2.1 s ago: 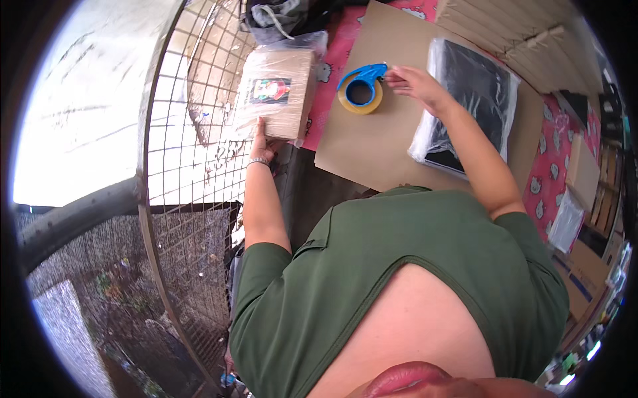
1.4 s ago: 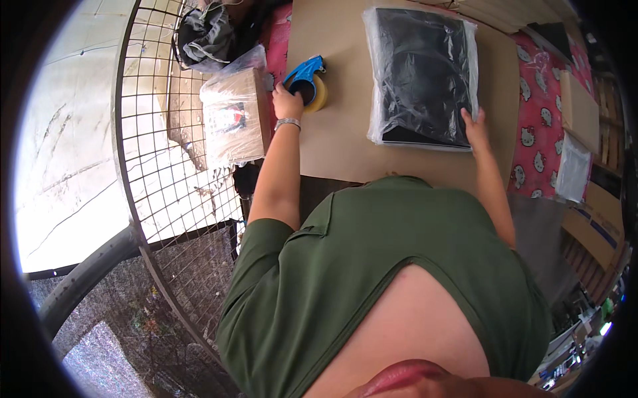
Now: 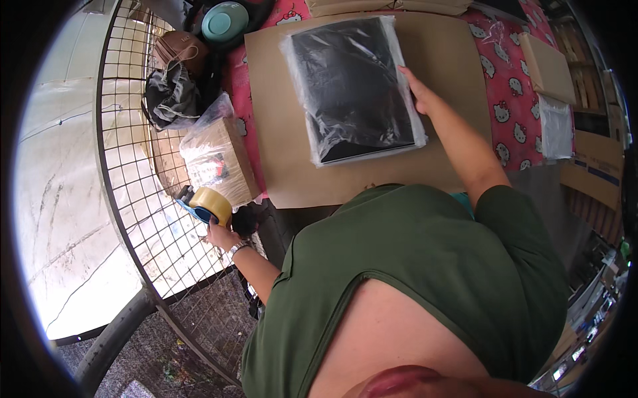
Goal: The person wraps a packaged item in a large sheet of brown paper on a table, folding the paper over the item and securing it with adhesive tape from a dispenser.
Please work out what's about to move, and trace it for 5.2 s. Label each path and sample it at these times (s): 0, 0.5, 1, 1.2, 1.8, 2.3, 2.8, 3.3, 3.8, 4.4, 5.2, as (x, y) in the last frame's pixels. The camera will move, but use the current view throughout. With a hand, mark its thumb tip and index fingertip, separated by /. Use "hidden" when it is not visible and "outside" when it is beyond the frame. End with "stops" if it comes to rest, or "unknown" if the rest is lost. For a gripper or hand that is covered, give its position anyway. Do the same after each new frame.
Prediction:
blue tape dispenser with tape roll: (207, 206) (206, 211) (219, 198) (219, 202) (244, 192) (223, 180) (249, 211) (295, 198) (431, 148) (460, 138) (460, 138)
stack of black items in plastic sleeves: (351, 90) (303, 91) stops
left hand: (212, 216)/(214, 215) (210, 220)/(211, 220) (224, 209)/(230, 199) (227, 208)/(232, 199) (259, 179)/(256, 166) (262, 199)/(263, 192) (240, 231)/(247, 216) (293, 201)/(284, 179) (286, 166)/(280, 142) (280, 160)/(275, 144) (283, 162)/(279, 161)
right hand: (398, 67)/(387, 83) (344, 66)/(346, 79) (287, 165)/(273, 144) (296, 197)/(292, 181) (253, 175)/(255, 166) (227, 165)/(239, 148) (256, 200)/(251, 182) (294, 205)/(281, 184) (420, 136)/(418, 120) (365, 119)/(372, 96) (346, 133)/(355, 113)

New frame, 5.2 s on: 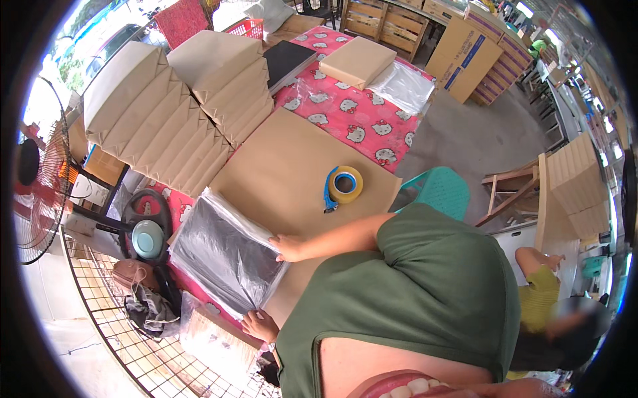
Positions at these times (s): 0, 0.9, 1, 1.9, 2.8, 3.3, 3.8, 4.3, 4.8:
blue tape dispenser with tape roll: (343, 186) (343, 186) (343, 186) (343, 186) (343, 186) (342, 184) (371, 137) (383, 120) (383, 120)
left hand: (258, 312)/(255, 313) (240, 314)/(231, 312) (241, 320)/(231, 316) (246, 318)/(241, 314) (263, 298)/(252, 292) (264, 300)/(260, 304) (253, 308)/(251, 301) (205, 295)/(196, 300) (206, 279)/(213, 279)
right hand: (278, 259)/(272, 241) (299, 260)/(289, 243) (290, 260)/(273, 240) (281, 259)/(260, 257) (290, 262)/(278, 260) (343, 221)/(322, 210) (356, 149)/(343, 133) (291, 91)/(298, 63) (297, 95)/(313, 72)

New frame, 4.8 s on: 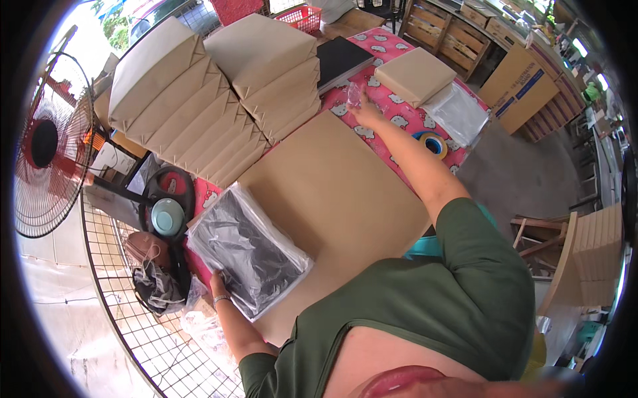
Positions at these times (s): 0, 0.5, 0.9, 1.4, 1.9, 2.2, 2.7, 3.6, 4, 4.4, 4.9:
stack of black items in plastic sleeves: (248, 251) (249, 247) (253, 248) (258, 245) (259, 245) (254, 249) (276, 261) (294, 266) (292, 267) (280, 261) (274, 278)
left hand: (217, 268)/(224, 269) (218, 267)/(219, 269) (230, 271)/(233, 273) (231, 268)/(238, 262) (237, 266)/(242, 260) (227, 269)/(239, 261) (246, 283)/(262, 273) (279, 292)/(293, 287) (277, 293)/(291, 284) (326, 273)/(322, 268) (287, 295)/(251, 258)
right hand: (345, 105)/(365, 82) (322, 150)/(324, 150) (280, 242)/(288, 233) (276, 223)/(289, 224) (277, 222)/(287, 222) (271, 222)/(285, 220) (303, 238)/(317, 241) (323, 252)/(334, 258) (315, 258)/(334, 243) (296, 266)/(277, 242) (283, 281)/(263, 254)

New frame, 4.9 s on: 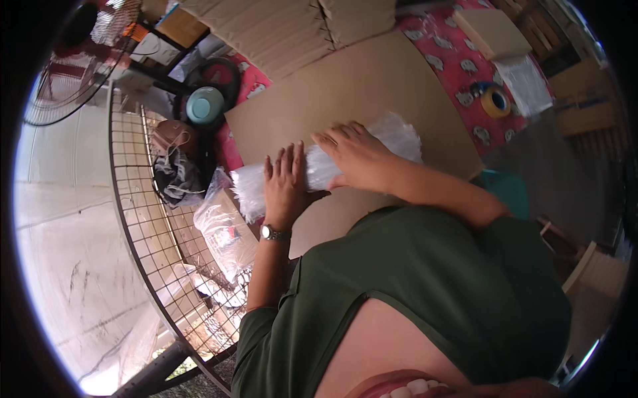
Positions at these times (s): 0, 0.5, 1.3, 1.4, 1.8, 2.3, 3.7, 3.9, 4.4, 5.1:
stack of black items in plastic sleeves: (324, 164) (321, 164) (323, 157) (324, 156) (336, 148) (435, 108) (365, 168) (342, 179) (336, 173) (336, 173)
left hand: (325, 194)/(300, 142) (315, 177)/(295, 139) (283, 187)/(277, 174) (281, 185)/(276, 173) (272, 179)/(270, 168) (380, 138)/(379, 81) (313, 213)/(286, 175) (312, 223)/(259, 165) (287, 214)/(274, 196) (286, 218)/(263, 187)
right hand: (331, 172)/(317, 137) (307, 177)/(303, 125) (325, 182)/(315, 146) (325, 181)/(316, 146) (341, 171)/(338, 134) (468, 147)/(472, 112) (405, 184)/(406, 119) (398, 187)/(393, 110) (403, 196)/(394, 115) (400, 190)/(395, 122)

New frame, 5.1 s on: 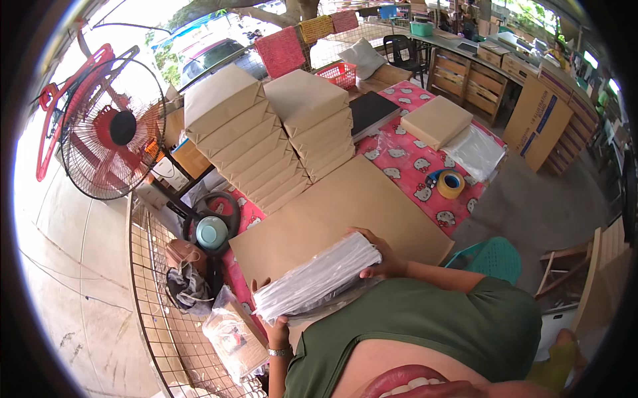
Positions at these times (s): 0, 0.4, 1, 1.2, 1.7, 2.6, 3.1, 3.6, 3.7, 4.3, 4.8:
stack of black items in plastic sleeves: (317, 279) (317, 278) (317, 280) (313, 273) (313, 273) (337, 301) (321, 261) stops
large sheet of brown paper: (339, 237) (339, 237) (339, 237) (339, 237) (339, 237) (339, 237) (339, 237) (339, 237) (339, 237) (341, 264) (334, 261)
left hand: (283, 319)/(263, 299) (273, 314)/(272, 305) (289, 314)/(289, 317) (281, 303)/(274, 298) (285, 311)/(271, 296) (320, 327)/(311, 311) (318, 301)/(316, 293) (312, 288)/(310, 285) stops
right hand: (361, 276)/(350, 230) (363, 284)/(354, 225) (356, 283)/(351, 242) (346, 273)/(344, 239) (349, 274)/(347, 237) (367, 291)/(359, 265) (351, 265)/(355, 256) (344, 255)/(354, 255) (347, 246)/(356, 251) (441, 234)/(448, 229) (377, 261)/(371, 242)

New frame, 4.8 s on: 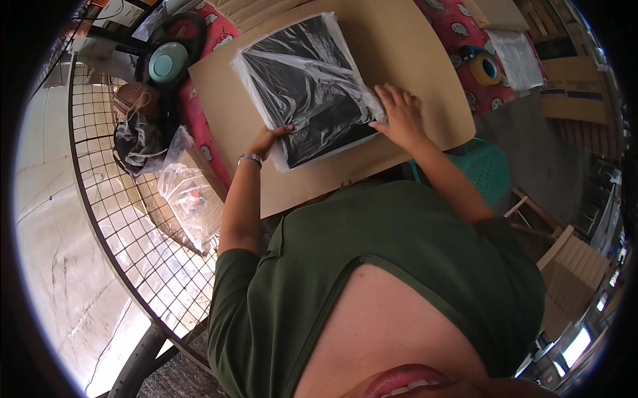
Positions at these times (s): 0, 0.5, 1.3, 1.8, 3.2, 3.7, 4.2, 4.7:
stack of black items in plastic sleeves: (308, 91) (309, 91) (307, 90) (312, 89) (270, 108) (272, 97) (279, 101) (281, 101)
left hand: (291, 128)/(289, 121) (290, 130)/(288, 121) (280, 120)/(289, 122) (284, 126)/(285, 123) (284, 128)/(289, 126) (286, 125)/(291, 126) (299, 124)/(284, 131) (304, 122)/(290, 120)
right hand: (382, 115)/(382, 89) (393, 131)/(390, 119) (324, 161)/(312, 148) (429, 100)/(442, 92) (360, 57)/(365, 45) (335, 87)/(342, 59) (349, 75)/(350, 54) (340, 81)/(344, 51)

